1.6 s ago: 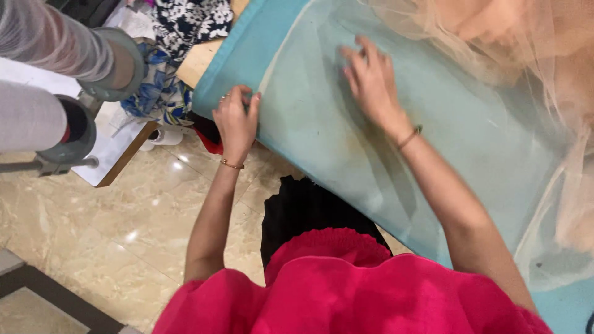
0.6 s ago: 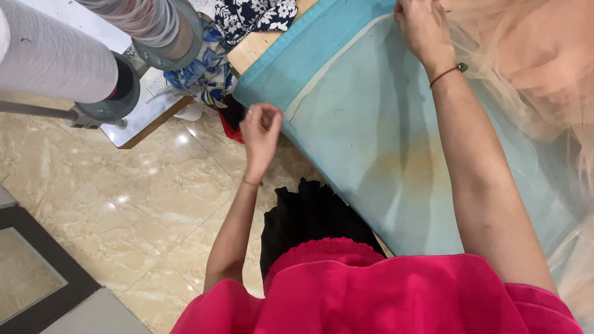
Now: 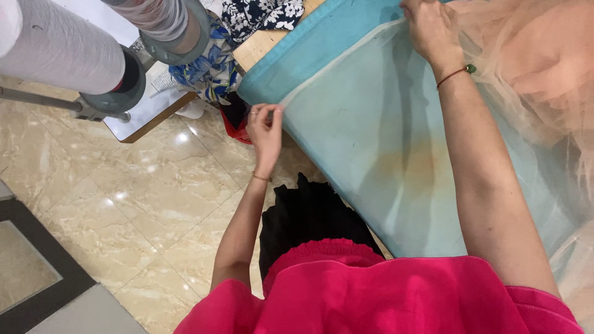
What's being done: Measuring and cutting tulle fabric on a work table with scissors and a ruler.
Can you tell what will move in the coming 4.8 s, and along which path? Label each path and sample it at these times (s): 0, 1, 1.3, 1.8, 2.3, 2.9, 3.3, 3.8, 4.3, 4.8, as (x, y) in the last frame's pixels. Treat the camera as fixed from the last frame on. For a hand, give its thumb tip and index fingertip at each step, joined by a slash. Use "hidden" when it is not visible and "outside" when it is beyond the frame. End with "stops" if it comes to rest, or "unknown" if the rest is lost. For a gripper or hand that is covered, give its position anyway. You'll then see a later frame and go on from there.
peach tulle fabric: (501, 97) (500, 96) (504, 102) (508, 103) (517, 102) (509, 105) (505, 110) (504, 119) (504, 127) (496, 135)
left hand: (284, 109)/(281, 109) (285, 111)/(280, 112) (283, 108)/(274, 106) (285, 108)/(281, 107) (283, 105)/(280, 106) (282, 107)/(279, 108) (278, 108)/(274, 112) (370, 28)/(368, 24) (394, 5)/(392, 4) (383, 4)/outside
right hand: (410, 11)/(406, 8) (413, 20)/(409, 18) (415, 18)/(413, 16) (422, 11)/(417, 8) (422, 28)/(415, 19) (425, 3)/(422, 4) (421, 16)/(418, 12) (415, 13)/(414, 14) (394, 54)/(404, 33) (394, 52)/(404, 28)

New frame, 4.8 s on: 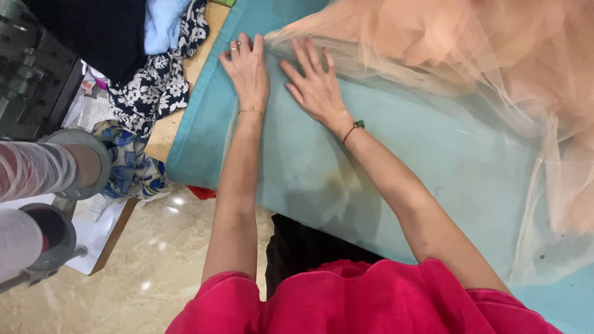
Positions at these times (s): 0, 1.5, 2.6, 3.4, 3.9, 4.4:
peach tulle fabric: (432, 93) (420, 146) (420, 146) (420, 146) (420, 146) (536, 146)
left hand: (256, 50)/(257, 44) (318, 156)/(311, 126) outside outside (554, 327)/(538, 323) (549, 326)/(547, 326)
right hand: (288, 84)/(284, 63) (515, 286)/(542, 278) outside outside outside outside

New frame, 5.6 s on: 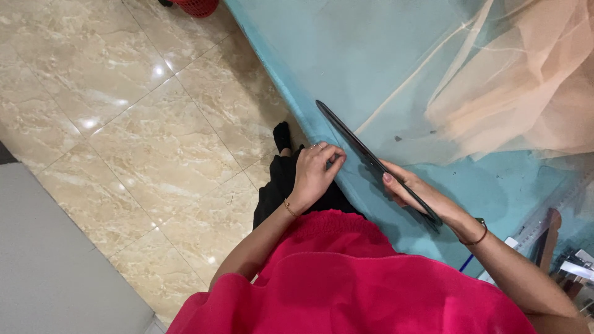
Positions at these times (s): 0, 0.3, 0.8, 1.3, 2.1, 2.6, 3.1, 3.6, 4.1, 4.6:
peach tulle fabric: (455, 70) (454, 64) (449, 50) (445, 39) (445, 36) (449, 32) (443, 30) (443, 14) stops
large black scissors: (376, 163) (368, 148) (358, 131) (345, 114) (325, 90) (312, 75) (326, 89) (316, 83) (307, 74) (302, 68)
left hand: (343, 158)/(341, 156) (345, 160)/(343, 159) (346, 161)/(343, 160) (345, 161)/(343, 159) (344, 169)/(341, 167) (344, 170)/(342, 168) (310, 122)/(309, 118) (264, 45)/(254, 38) (263, 45)/(260, 45) (265, 47)/(261, 47)
right hand: (380, 174)/(372, 158) (375, 159)/(364, 147) (363, 141)/(356, 138) (347, 120)/(351, 136) (319, 89)/(312, 100) (305, 70)/(301, 87) (320, 83)/(315, 101) (309, 73)/(305, 96) (297, 62)/(294, 84) (290, 56)/(290, 80)

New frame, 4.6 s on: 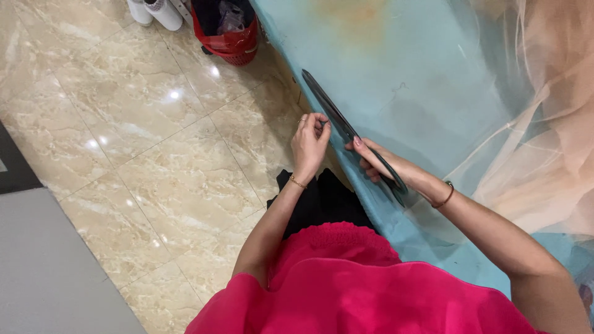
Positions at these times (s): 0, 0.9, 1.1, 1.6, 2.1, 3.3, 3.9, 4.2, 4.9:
peach tulle fabric: (497, 111) (475, 92) stops
large black scissors: (353, 135) (345, 137) (351, 145) (428, 182) outside (496, 292) (496, 292) (496, 292) hidden
long clear ruler: (583, 328) (583, 328) (583, 328) (583, 328) (583, 328) (564, 310) hidden hidden outside
white tailor's chalk: (554, 327) (554, 327) (554, 327) (554, 327) (554, 327) outside (528, 276) (520, 240) (331, 86)
left hand: (328, 123)/(324, 122) (292, 73)/(281, 51) (295, 46)/(284, 11) (328, 69)/(324, 37) (359, 86)/(355, 59) (323, 83)/(312, 56) (282, 4)/outside outside outside
right hand: (358, 139)/(347, 152) (356, 147)/(345, 158) (362, 168)/(347, 169) (401, 222)/(408, 209) (497, 300)/(532, 320) outside (521, 308)/(517, 295) (504, 251)/(500, 248) (332, 90)/(335, 96)

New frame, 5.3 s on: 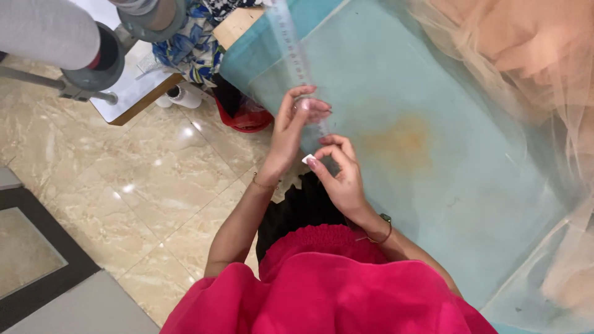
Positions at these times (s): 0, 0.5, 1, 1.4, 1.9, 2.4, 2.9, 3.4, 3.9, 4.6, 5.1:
long clear ruler: (295, 60) (258, 84) (245, 98) (249, 95) (247, 96) (247, 95) (248, 96) (234, 102) (230, 103) (253, 42) (399, 57)
white tailor's chalk: (308, 160) (362, 165) (369, 168) (366, 169) (366, 168) (368, 159) (370, 79) (369, 5) (385, 78) (408, 180) (423, 183)
left hand: (304, 102)/(311, 87) (242, 99)/(234, 109) (238, 103)/(225, 109) (243, 100)/(230, 107) (243, 99)/(230, 106) (244, 97)/(231, 104) (247, 99)/(231, 105) (246, 96)/(228, 102) (247, 95)/(228, 100) (253, 88)/(251, 89) (419, 105)/(417, 100)
right hand: (312, 162)/(320, 160) (363, 169)/(364, 169) (372, 169)/(373, 169) (369, 169)/(370, 170) (369, 169)/(370, 169) (370, 161)/(369, 157) (372, 80)/(374, 76) outside outside/(374, 1) (417, 182)/(417, 181) (425, 191)/(430, 190)

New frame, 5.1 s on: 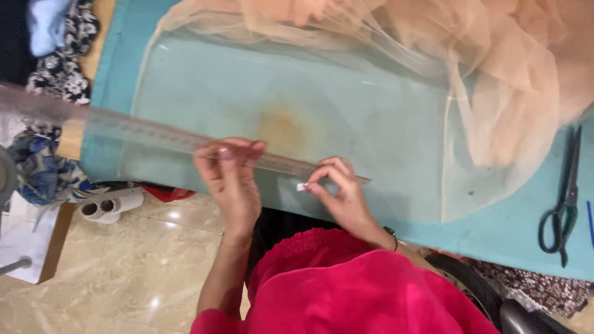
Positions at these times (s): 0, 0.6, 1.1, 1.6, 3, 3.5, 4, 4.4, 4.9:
long clear ruler: (167, 137) (319, 68) (308, 68) (295, 98) (321, 76) (321, 78) (325, 83) (328, 81) (298, 75)
white tailor's chalk: (302, 186) (411, 152) (404, 147) (392, 125) (418, 115) (434, 120) (449, 122) (453, 116) (414, 86)
left hand: (220, 153)/(220, 147) (164, 99)/(161, 97) (168, 32)/(158, 25) (164, 29)/(156, 27) (215, 80)/(199, 54) (215, 86)/(195, 55) (219, 84)/(193, 56) (217, 86)/(192, 57) (207, 80)/(179, 53)
right hand: (308, 191)/(312, 187) (418, 153)/(419, 151) (412, 147)/(411, 147) (400, 124)/(400, 124) (425, 119)/(429, 121) (438, 123)/(441, 124) (453, 125)/(453, 126) (459, 119)/(458, 121) (419, 88)/(421, 90)

